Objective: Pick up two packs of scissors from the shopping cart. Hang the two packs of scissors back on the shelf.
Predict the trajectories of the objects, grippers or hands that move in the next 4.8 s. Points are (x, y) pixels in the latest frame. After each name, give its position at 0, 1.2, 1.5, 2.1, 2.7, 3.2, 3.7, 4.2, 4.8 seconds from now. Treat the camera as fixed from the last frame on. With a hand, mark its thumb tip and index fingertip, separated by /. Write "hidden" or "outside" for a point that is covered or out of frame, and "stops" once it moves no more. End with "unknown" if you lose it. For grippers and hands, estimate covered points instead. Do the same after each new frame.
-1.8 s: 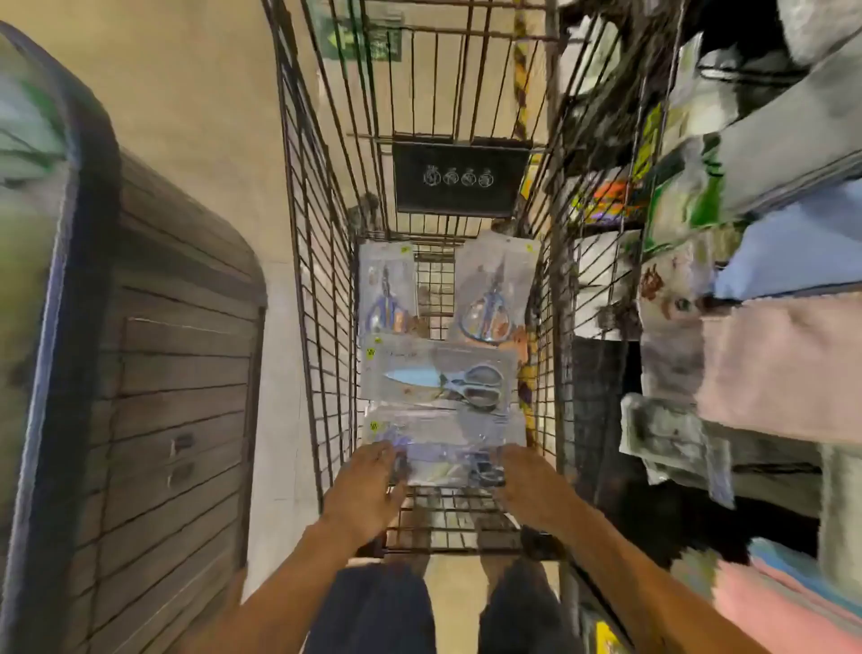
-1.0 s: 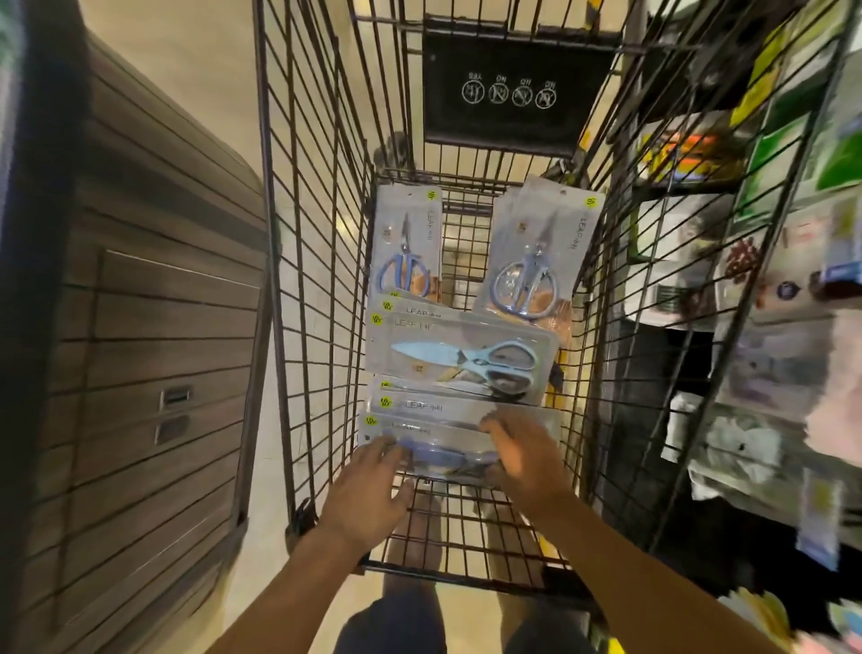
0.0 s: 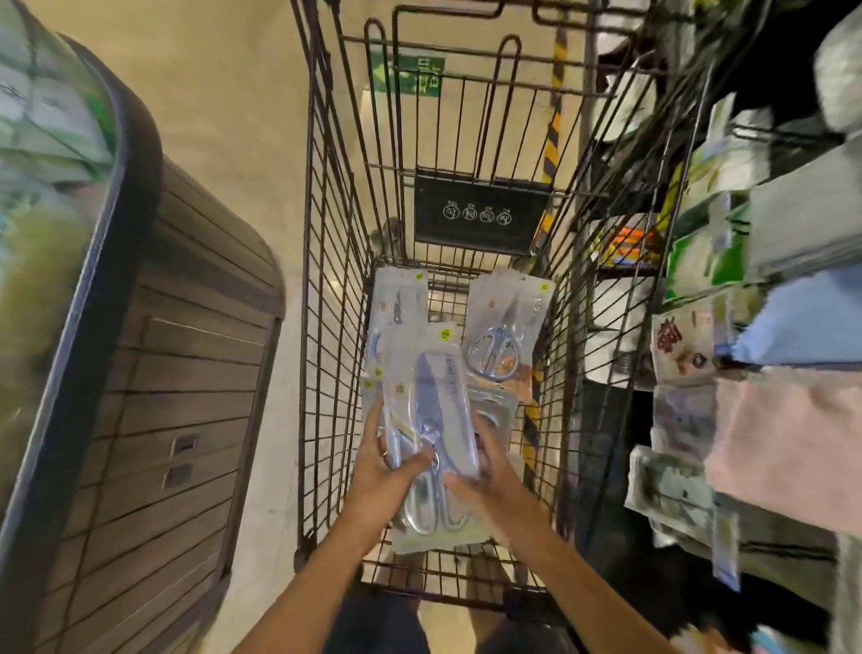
pack of dark blue scissors: (430, 425) (383, 398) (388, 360) outside hidden hidden hidden hidden hidden
pack of light blue scissors: (488, 410) (455, 393) (512, 381) outside hidden hidden hidden hidden hidden
left hand: (434, 454)/(389, 392) (379, 423)/(355, 350) (382, 392)/(349, 299) outside/(452, 505) unknown
right hand: (454, 484)/(451, 429) (473, 413)/(458, 360) (532, 408)/(566, 348) outside unknown

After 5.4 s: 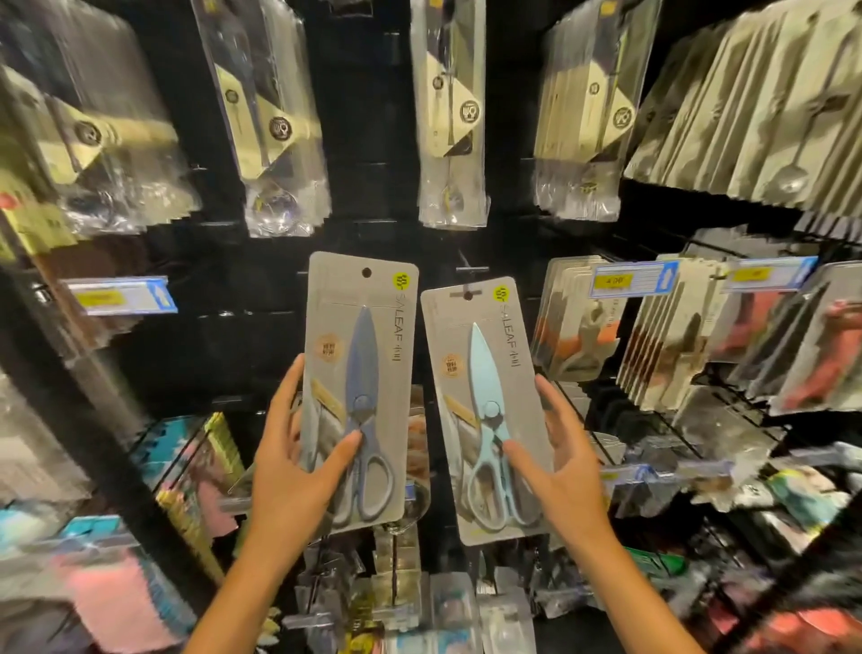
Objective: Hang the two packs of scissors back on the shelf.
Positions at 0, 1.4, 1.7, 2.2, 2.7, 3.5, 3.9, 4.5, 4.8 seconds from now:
pack of dark blue scissors: (360, 391) (368, 349) (370, 332) (362, 318) (358, 334) (408, 395) (470, 395) (475, 389) (472, 373)
pack of light blue scissors: (486, 407) (498, 348) (481, 326) (469, 312) (481, 277) stops
left hand: (362, 439)/(304, 358) (365, 396)/(307, 321) (367, 380)/(310, 307) (362, 366)/(301, 294) (357, 379)/(297, 308) (414, 437)/(344, 348) (470, 427)/(415, 337) (471, 419)/(418, 333) (472, 400)/(421, 321)
right hand: (506, 443)/(537, 382) (480, 395)/(512, 344) (470, 371)/(499, 325) (459, 348)/(492, 306) (448, 380)/(463, 334) (453, 413)/(454, 354) (506, 413)/(513, 357) (510, 404)/(514, 353) (494, 391)/(506, 338)

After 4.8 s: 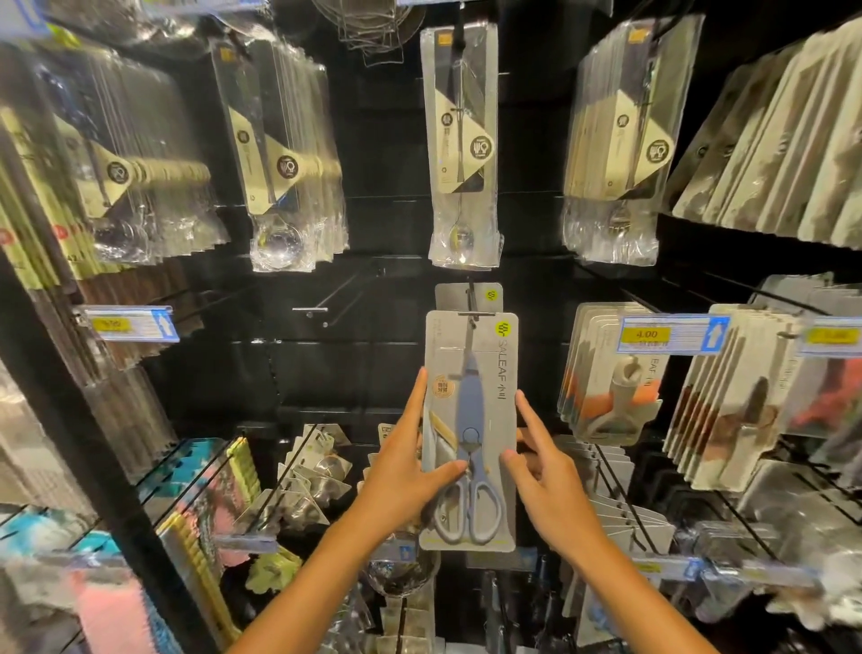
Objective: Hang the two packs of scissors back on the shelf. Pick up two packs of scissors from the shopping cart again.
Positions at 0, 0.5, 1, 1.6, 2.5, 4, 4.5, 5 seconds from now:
pack of dark blue scissors: (470, 430) (474, 378) (474, 352) (468, 368) hidden hidden hidden hidden
left hand: (474, 459)/(423, 365) (472, 415)/(433, 342) (461, 410)/(443, 347) (315, 507)/(318, 449) unknown
right hand: (504, 451)/(519, 391) (472, 410)/(511, 351) (481, 407)/(504, 356) (378, 498)/(364, 461) outside outside outside outside

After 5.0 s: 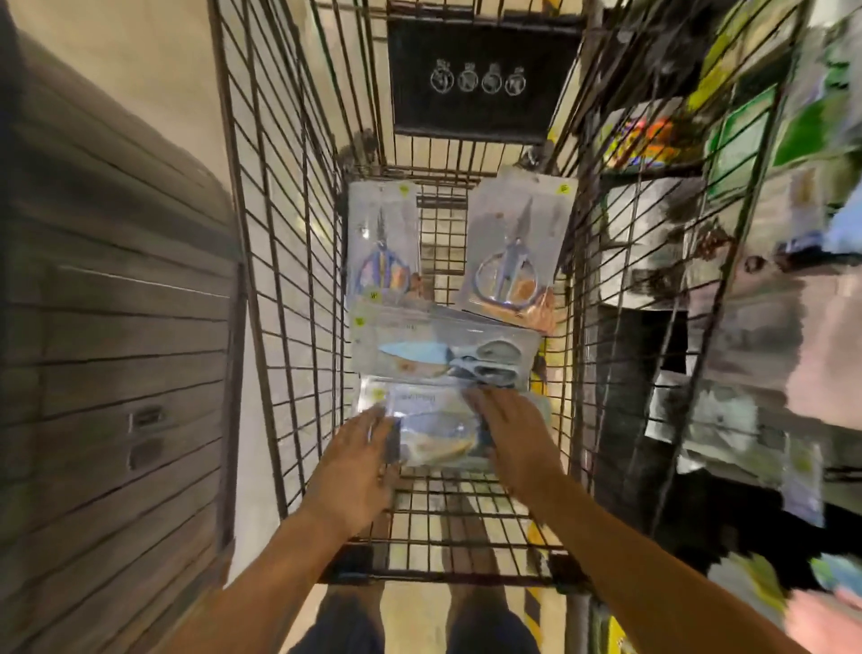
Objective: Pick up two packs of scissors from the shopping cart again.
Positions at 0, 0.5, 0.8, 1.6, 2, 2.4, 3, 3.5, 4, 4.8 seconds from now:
pack of dark blue scissors: (451, 426) (449, 428) (461, 381) (402, 380) (383, 358) (380, 354) (385, 336) (312, 215) hidden hidden
pack of light blue scissors: (446, 355) (446, 355) (446, 355) (446, 355) (446, 355) (455, 354) (469, 338) (624, 236) hidden hidden
left hand: (394, 465)/(394, 410) (394, 467)/(396, 420) (397, 438)/(393, 381) (405, 431)/(338, 308) (384, 399)/(340, 308) (379, 392)/(341, 320) (384, 377)/(335, 292) (306, 348)/(40, 2) unknown
right hand: (483, 460)/(476, 394) (475, 450)/(470, 386) (474, 424)/(513, 339) (477, 470)/(491, 372) (498, 424)/(492, 361) (477, 387)/(461, 318) (492, 371)/(483, 299) (616, 376)/(732, 217) unknown

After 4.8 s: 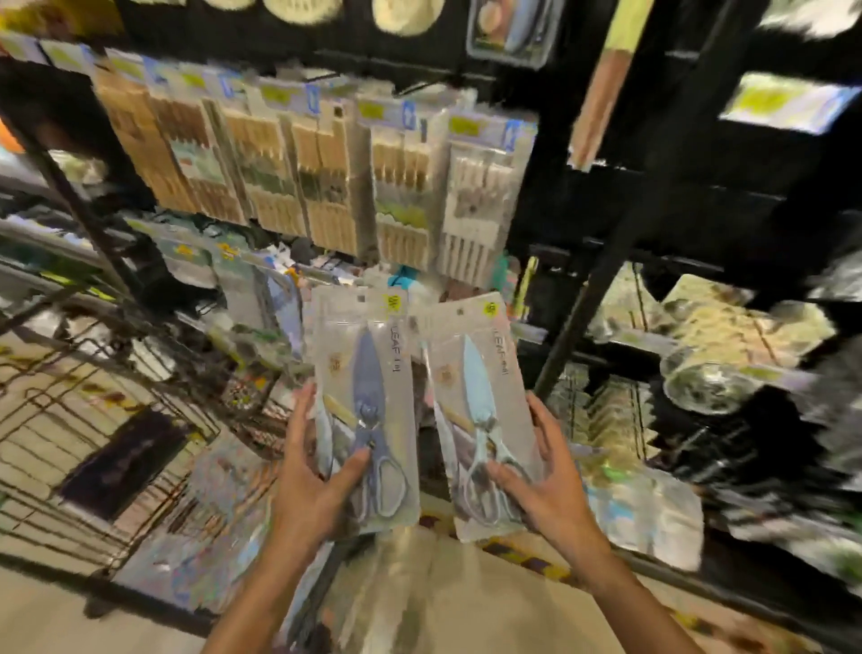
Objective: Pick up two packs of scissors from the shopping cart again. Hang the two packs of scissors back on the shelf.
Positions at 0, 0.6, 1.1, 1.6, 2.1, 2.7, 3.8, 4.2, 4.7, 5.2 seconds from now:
pack of dark blue scissors: (366, 409) (842, 505) outside outside outside outside outside outside outside outside
pack of light blue scissors: (480, 415) outside outside outside outside outside outside outside outside outside
left hand: (373, 445)/(316, 379) (814, 550)/(783, 442) outside outside outside outside outside outside outside outside
right hand: (491, 463)/(528, 395) outside outside outside outside outside outside outside outside outside

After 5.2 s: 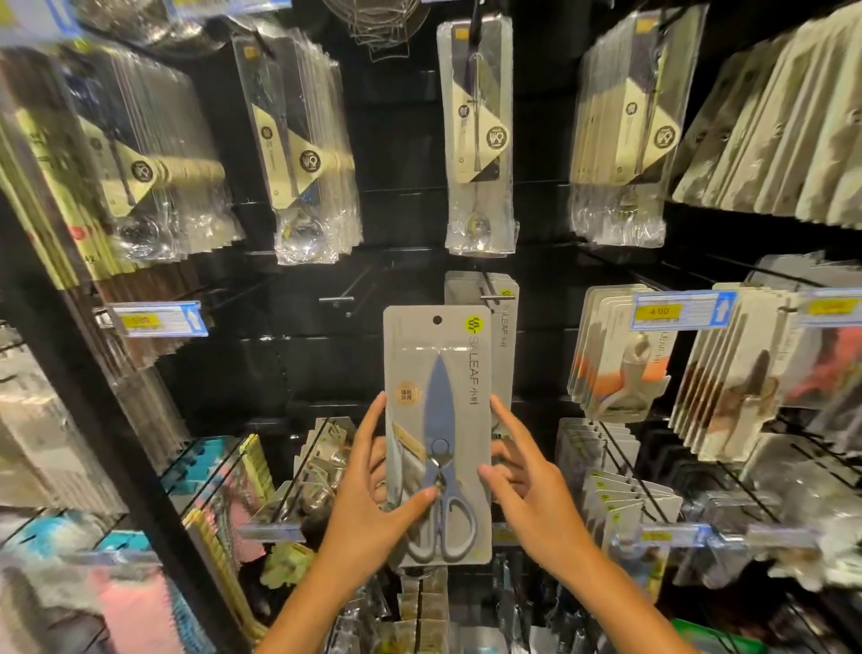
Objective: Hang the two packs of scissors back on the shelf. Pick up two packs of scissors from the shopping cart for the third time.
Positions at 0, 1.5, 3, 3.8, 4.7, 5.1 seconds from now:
pack of dark blue scissors: (438, 434) (486, 369) hidden hidden hidden hidden
left hand: (444, 491)/(385, 395) (483, 416)/(448, 347) outside outside outside outside
right hand: (484, 466)/(494, 397) (490, 420)/(528, 348) outside outside outside outside

